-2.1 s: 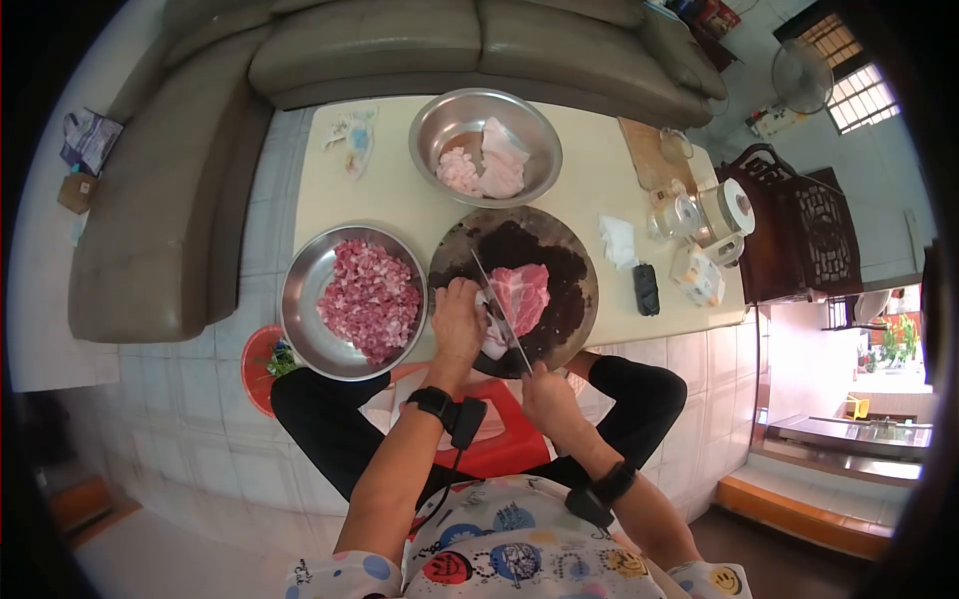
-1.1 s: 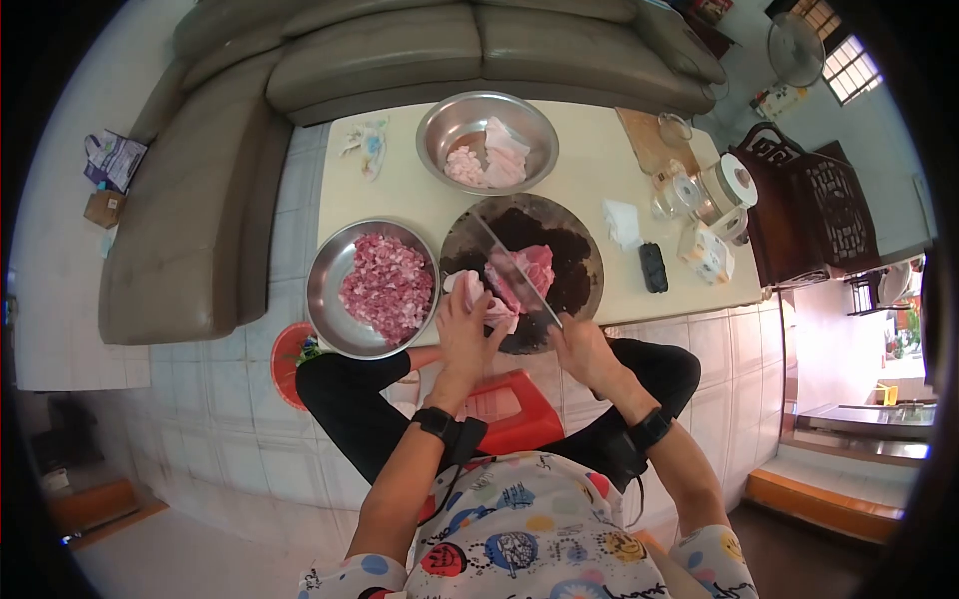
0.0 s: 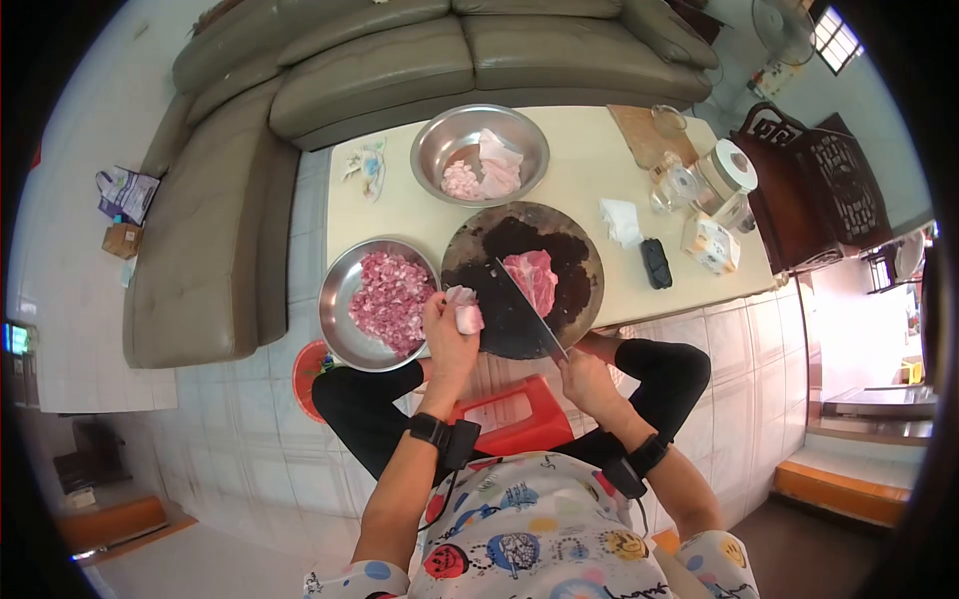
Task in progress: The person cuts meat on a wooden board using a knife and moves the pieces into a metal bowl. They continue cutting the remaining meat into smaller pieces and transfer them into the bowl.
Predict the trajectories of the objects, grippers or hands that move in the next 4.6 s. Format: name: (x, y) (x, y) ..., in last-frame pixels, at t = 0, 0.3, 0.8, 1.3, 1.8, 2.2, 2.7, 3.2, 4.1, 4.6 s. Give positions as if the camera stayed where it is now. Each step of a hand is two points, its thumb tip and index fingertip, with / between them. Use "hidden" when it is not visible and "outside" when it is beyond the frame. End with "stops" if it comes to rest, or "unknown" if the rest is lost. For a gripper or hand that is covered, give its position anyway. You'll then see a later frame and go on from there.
steel cleaver: (535, 316) (551, 289) (549, 292) (552, 289) (554, 288) (556, 285) (556, 292) (533, 325) (473, 281) (478, 279)
large red pork slab: (532, 280) (554, 265) stops
fatty pork strip: (466, 310) (491, 303) (505, 297) (499, 301) (510, 297) (517, 275) (503, 300) stops
left hand: (475, 315)/(461, 301) (486, 290)/(478, 280) (483, 287)/(465, 271) (479, 294)/(467, 273) (498, 297)/(496, 265) (520, 268)/(509, 257) (483, 333)/(471, 314) (495, 324)/(493, 310) stops
right hand: (560, 365)/(569, 368) (570, 343)/(579, 345) (570, 346)/(580, 349) (573, 342)/(581, 343) (574, 340)/(582, 343) (575, 339)/(584, 342) (576, 341)/(584, 342) (566, 371)/(571, 366) (516, 331)/(518, 324) (514, 332)/(518, 325)

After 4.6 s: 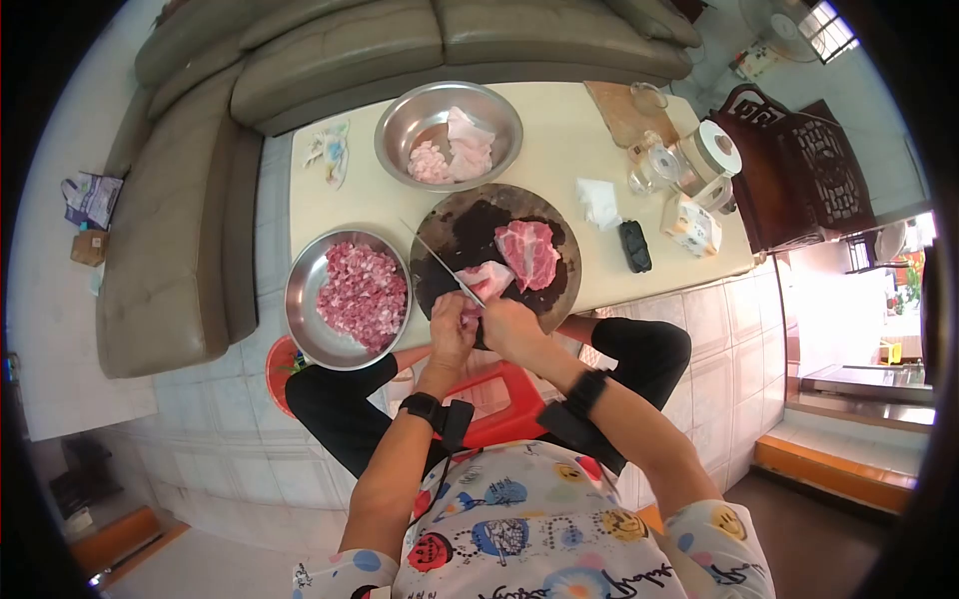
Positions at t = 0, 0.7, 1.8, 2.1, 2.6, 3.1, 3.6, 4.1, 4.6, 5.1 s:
steel cleaver: (450, 270) (453, 270) (511, 291) (510, 314) (497, 312) (458, 267) (472, 281) (486, 302) (480, 307) (467, 308)
fatty pork strip: (478, 292) (453, 322) (469, 296) (468, 289) (464, 293) (465, 296) (466, 298) (464, 297) (459, 299) (452, 305)
pink and white pork chunk: hidden (491, 281) (515, 278) stops
left hand: (470, 318)/(467, 306) (453, 323)/(448, 315) (470, 306)/(441, 293) (463, 291)/(448, 281) (462, 293)/(449, 282) (461, 291)/(449, 282) (462, 296)/(452, 286) (463, 296)/(452, 285) (464, 298)/(454, 287) (454, 304)/(444, 296)
right hand: (489, 324)/(493, 317) (490, 324)/(498, 318) (546, 342)/(550, 335) (541, 369)/(548, 366) (529, 365)/(536, 362) (494, 317)/(500, 314) (511, 338)/(516, 333) (524, 359)/(524, 352) (523, 363)/(525, 355) (514, 356)/(517, 345)

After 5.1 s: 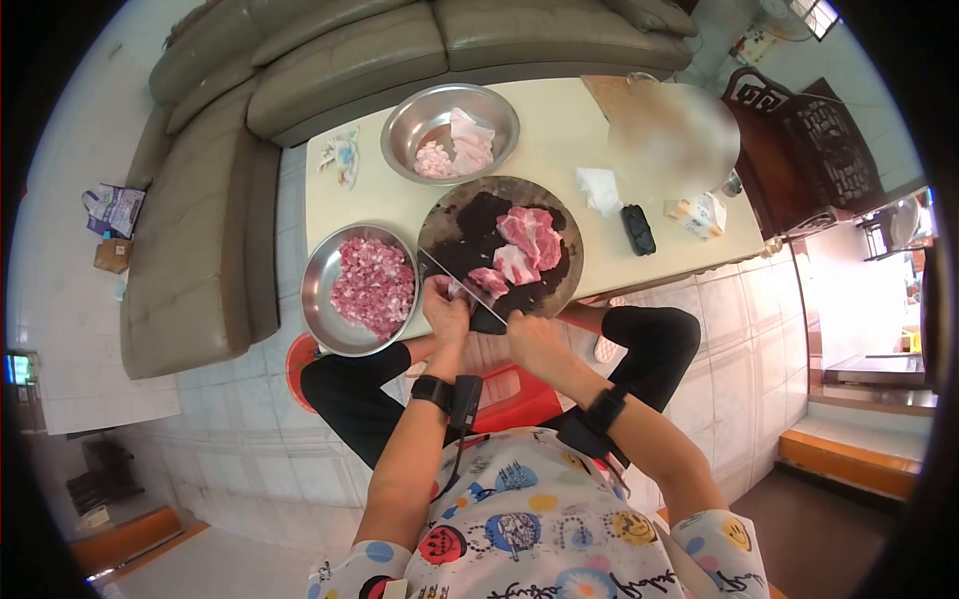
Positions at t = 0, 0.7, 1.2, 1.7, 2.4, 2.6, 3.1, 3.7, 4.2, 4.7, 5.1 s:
steel cleaver: (469, 291) (503, 272) (494, 291) (451, 256) (486, 290) (445, 253) (496, 253) (486, 292) (452, 251) (444, 243) (457, 259)
lean pork slice: (489, 282) (499, 269) (496, 261) stops
right hand: (516, 337)/(519, 326) (532, 322)/(544, 326) (534, 338)/(540, 336) (493, 307)/(496, 299) (522, 340)/(526, 336) (474, 302)/(482, 293) (520, 301)/(532, 306) (519, 337)/(527, 337) (482, 301)/(492, 296) (474, 296)/(482, 296) (487, 320)/(490, 313)

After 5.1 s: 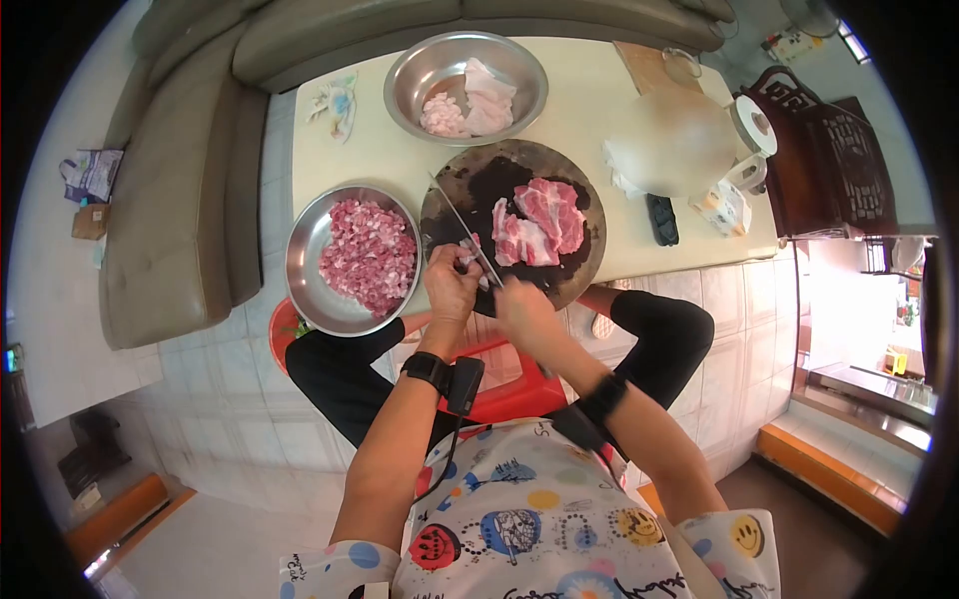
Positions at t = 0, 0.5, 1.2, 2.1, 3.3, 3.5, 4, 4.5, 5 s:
steel cleaver: (469, 235) (534, 224) (526, 246) (511, 279) (480, 252) (481, 250) (499, 248) (535, 244) (529, 261)
fatty pork strip: (469, 262) (473, 266) (488, 258) (480, 262) (466, 257) (466, 258) (468, 262) (467, 290) (474, 270)
left hand: (472, 265)/(466, 257) (462, 260)/(461, 258) (494, 259)/(478, 247) (481, 259)/(472, 249) (465, 254)/(459, 252) (469, 255)/(464, 253) (462, 257)/(461, 259) (457, 276)/(457, 274) (462, 270)/(461, 260)
right hand: (499, 307)/(503, 299) (552, 276)/(558, 279) (551, 309)/(557, 314) (536, 339)/(544, 343) (506, 319)/(513, 321) (510, 321)/(517, 322) (525, 308)/(532, 308) (552, 301)/(554, 311) (557, 324)/(564, 329)

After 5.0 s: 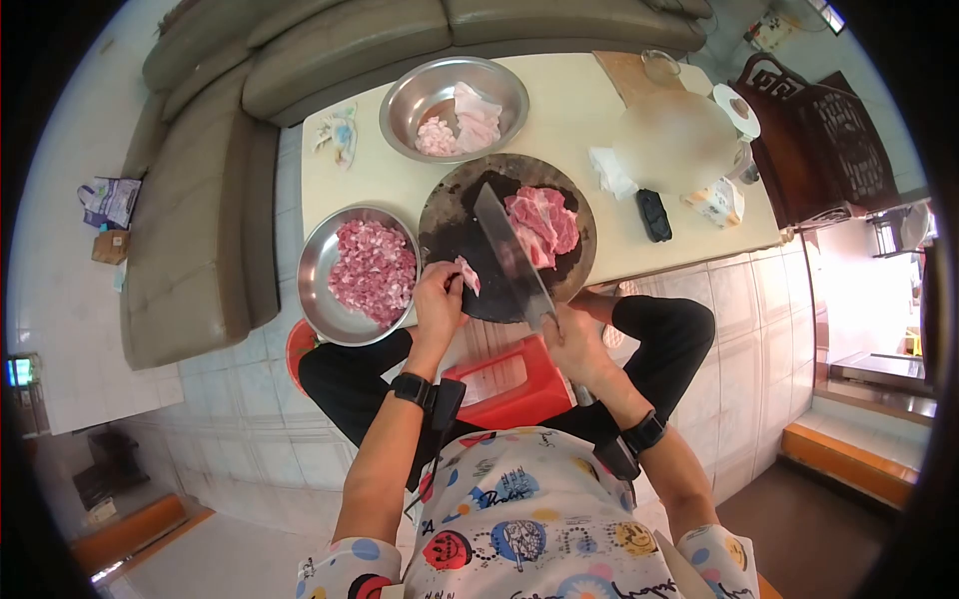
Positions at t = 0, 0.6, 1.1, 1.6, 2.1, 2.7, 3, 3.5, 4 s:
steel cleaver: (515, 261) (488, 284) (435, 231) (432, 237) (501, 248) (490, 279) (489, 273) (448, 227) (439, 238)
right hand: (547, 319)/(555, 324) (523, 342)/(533, 342) (473, 285)/(480, 282) (470, 292)/(475, 282) (524, 305)/(534, 308) (524, 341)/(532, 341) (521, 327)/(529, 330) (482, 289)/(488, 284) (481, 295)/(486, 289)

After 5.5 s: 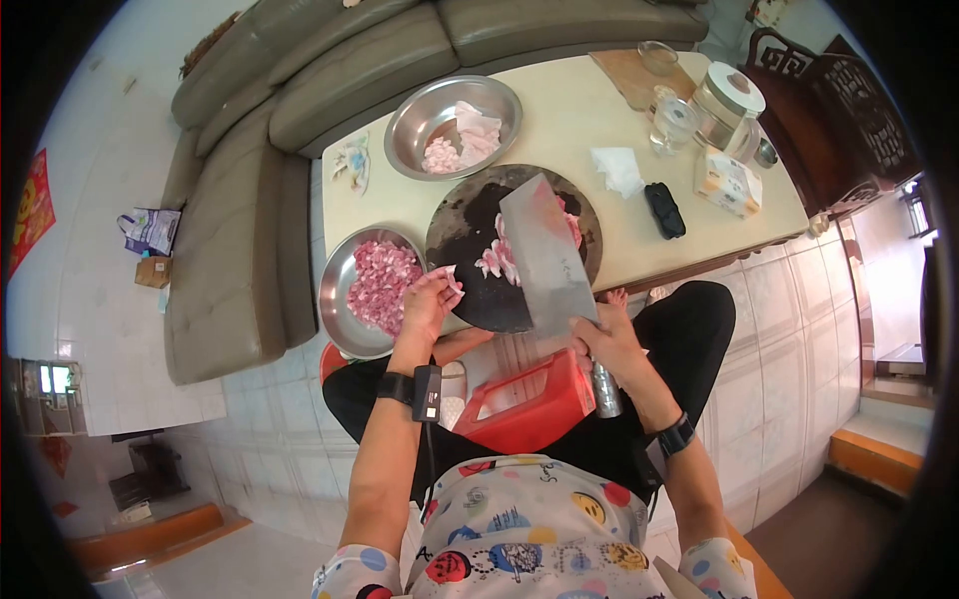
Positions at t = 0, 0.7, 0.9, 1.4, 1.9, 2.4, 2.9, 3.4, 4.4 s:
steel cleaver: (550, 259) (589, 250) (586, 256) (583, 255) (562, 268) (561, 268) (527, 286) (498, 305) (490, 284)
fatty pork strip: (451, 280) (479, 263) (479, 266) (450, 266) (451, 263) (473, 275) (478, 279) (474, 287) (480, 281)
left hand: (444, 280)/(449, 269) (475, 275)/(468, 265) (487, 273)/(476, 267) (460, 300)/(458, 294) (446, 272)/(446, 261) (467, 284)/(465, 275) (476, 288)/(475, 282) (481, 294)/(480, 284) (475, 293)/(474, 288)
right hand: (574, 322)/(574, 336) (607, 304)/(607, 312) (601, 308)/(603, 314) (598, 309)/(602, 319) (586, 332)/(592, 345) (584, 331)/(586, 341) (564, 348)/(571, 351) (565, 349)/(565, 342) (545, 339)/(545, 332)

